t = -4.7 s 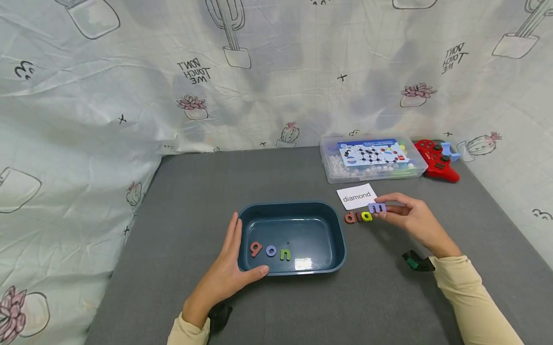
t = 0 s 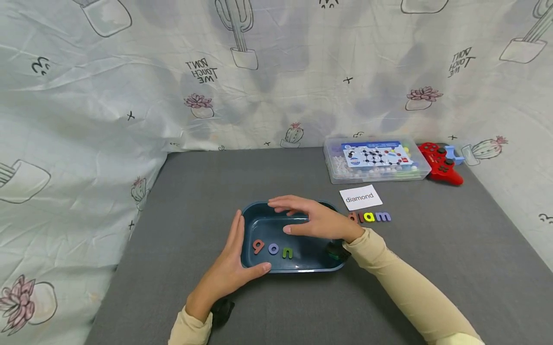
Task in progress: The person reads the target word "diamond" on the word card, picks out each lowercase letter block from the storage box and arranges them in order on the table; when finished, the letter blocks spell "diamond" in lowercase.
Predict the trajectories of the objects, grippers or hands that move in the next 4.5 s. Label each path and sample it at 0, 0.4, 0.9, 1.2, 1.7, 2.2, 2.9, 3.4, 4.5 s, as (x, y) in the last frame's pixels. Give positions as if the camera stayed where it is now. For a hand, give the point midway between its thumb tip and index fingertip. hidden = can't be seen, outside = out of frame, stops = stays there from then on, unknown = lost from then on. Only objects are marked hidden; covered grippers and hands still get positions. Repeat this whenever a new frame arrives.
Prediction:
lavender letter o block: (273, 249) (273, 249) (273, 249) (273, 250) (274, 250) (276, 243) (280, 233) (296, 224) (362, 208)
right hand: (274, 218) (267, 241) (269, 254) (267, 255) (267, 255) (267, 251) (275, 238) (291, 228) (359, 209)

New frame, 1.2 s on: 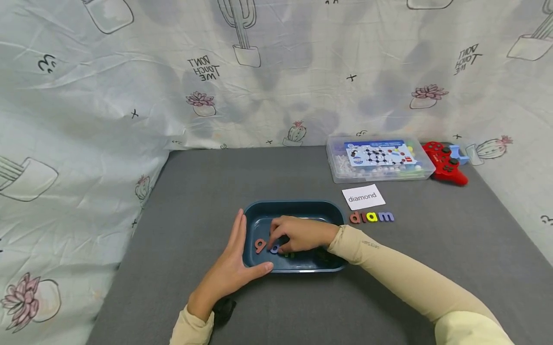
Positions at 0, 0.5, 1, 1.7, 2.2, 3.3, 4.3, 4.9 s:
lavender letter o block: (275, 249) (276, 250) (278, 243) (282, 233) (299, 224) (365, 209) (403, 212) (402, 216)
right hand: (269, 254) (269, 254) (269, 251) (277, 238) (293, 228) (362, 209) (400, 214) (399, 217)

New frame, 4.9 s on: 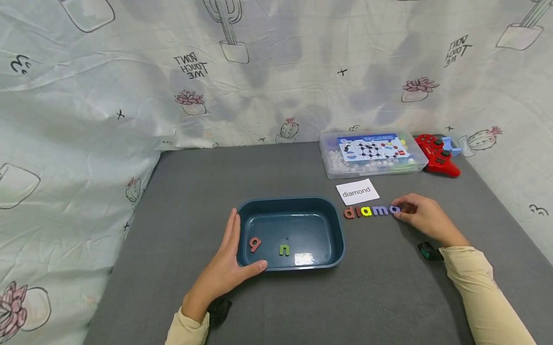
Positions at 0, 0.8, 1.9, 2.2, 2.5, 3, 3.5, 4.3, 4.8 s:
right hand: (393, 211) (394, 196) (341, 184) (324, 188) (304, 198) (273, 226) (270, 249) (279, 256) (279, 250)

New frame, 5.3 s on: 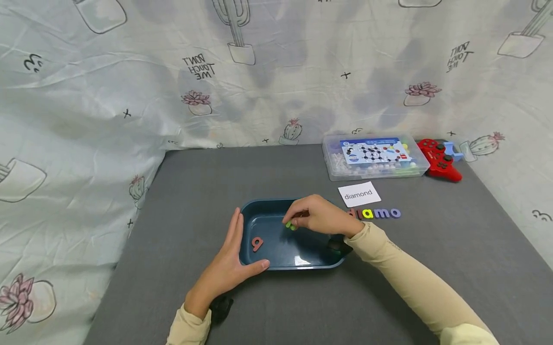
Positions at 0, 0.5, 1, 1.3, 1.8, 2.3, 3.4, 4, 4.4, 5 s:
green letter n block: (291, 225) (310, 212) (329, 206) (340, 207) (356, 207) (372, 206) (399, 202) (408, 208) (404, 211) (404, 212)
right hand: (285, 225) (306, 212) (326, 204) (338, 205) (353, 208) (369, 206) (398, 202) (407, 208) (406, 213) (405, 213)

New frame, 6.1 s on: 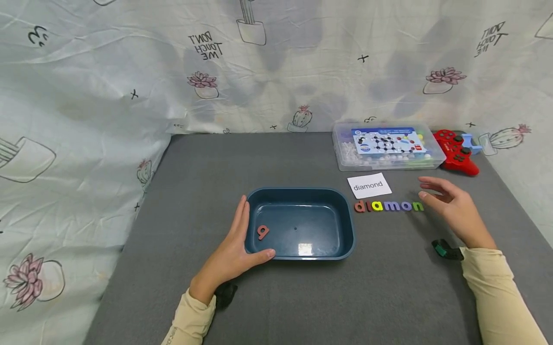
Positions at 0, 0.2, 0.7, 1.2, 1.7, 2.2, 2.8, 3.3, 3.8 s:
reddish-brown letter d block: (263, 232) (263, 232) (263, 232) (263, 232) (263, 232) (263, 232) hidden hidden (276, 228)
right hand: (418, 186) (408, 175) (361, 165) (316, 174) (281, 194) (262, 221) (264, 243) (270, 241) (273, 233)

